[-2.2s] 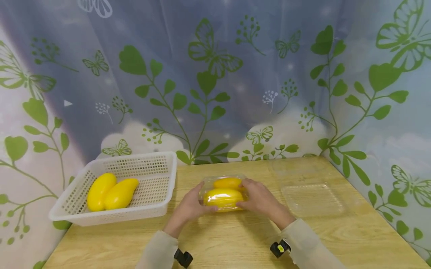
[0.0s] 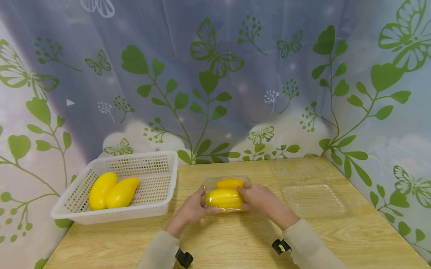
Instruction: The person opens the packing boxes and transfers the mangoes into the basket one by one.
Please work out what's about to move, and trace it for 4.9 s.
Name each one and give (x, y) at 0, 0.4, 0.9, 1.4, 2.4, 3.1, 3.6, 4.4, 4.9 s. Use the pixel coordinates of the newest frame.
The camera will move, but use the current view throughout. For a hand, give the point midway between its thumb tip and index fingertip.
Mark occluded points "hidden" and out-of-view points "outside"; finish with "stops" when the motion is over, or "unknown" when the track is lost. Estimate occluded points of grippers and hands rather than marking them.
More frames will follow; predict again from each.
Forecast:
right hand: (239, 193) (239, 192) (240, 192) (253, 181) (248, 186) stops

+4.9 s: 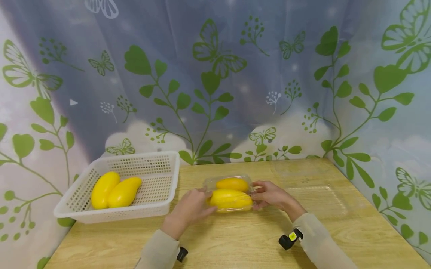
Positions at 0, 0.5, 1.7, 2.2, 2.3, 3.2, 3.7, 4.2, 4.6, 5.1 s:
left hand: (215, 198) (214, 197) (213, 195) (213, 197) (215, 196) (207, 176) (204, 184) (206, 193) (211, 194) (224, 197)

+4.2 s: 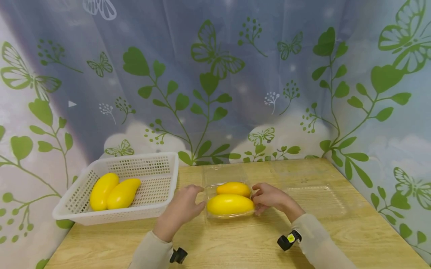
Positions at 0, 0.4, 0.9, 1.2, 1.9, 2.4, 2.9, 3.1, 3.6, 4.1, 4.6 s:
left hand: (205, 194) (210, 195) (223, 198) (226, 200) (229, 202) (228, 205) (227, 205) (228, 205) (227, 204) (226, 203) (227, 197)

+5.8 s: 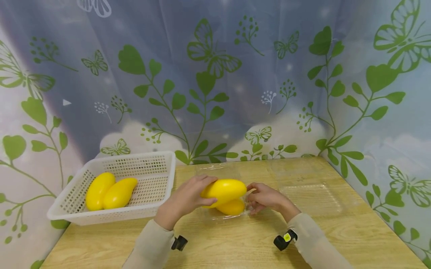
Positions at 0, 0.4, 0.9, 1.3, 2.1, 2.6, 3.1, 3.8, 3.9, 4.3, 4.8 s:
large yellow mango: (224, 191) (224, 191) (221, 190) (218, 186) (198, 176) (187, 174) (175, 172) (164, 170) (160, 170) (155, 168) (150, 164)
left hand: (218, 187) (218, 187) (216, 187) (212, 183) (195, 174) (185, 172) (174, 169) (162, 168) (160, 167) (155, 165) (151, 161)

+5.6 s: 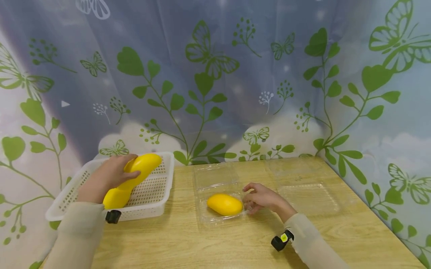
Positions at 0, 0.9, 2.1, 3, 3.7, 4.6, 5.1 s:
large yellow mango: (142, 167) (139, 171) (137, 177) (141, 191) stops
left hand: (144, 163) (142, 166) (139, 170) (141, 172) (163, 158) (207, 183) (218, 187)

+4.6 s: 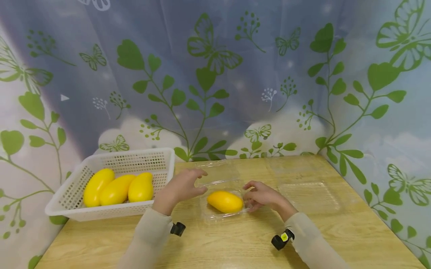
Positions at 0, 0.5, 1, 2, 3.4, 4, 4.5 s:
small orange-yellow mango: (225, 202) (225, 202) (225, 202) (224, 201) (224, 201) (221, 196) (219, 194)
left hand: (208, 180) (219, 184) (222, 186) (225, 196) (226, 199) (224, 195) (221, 192)

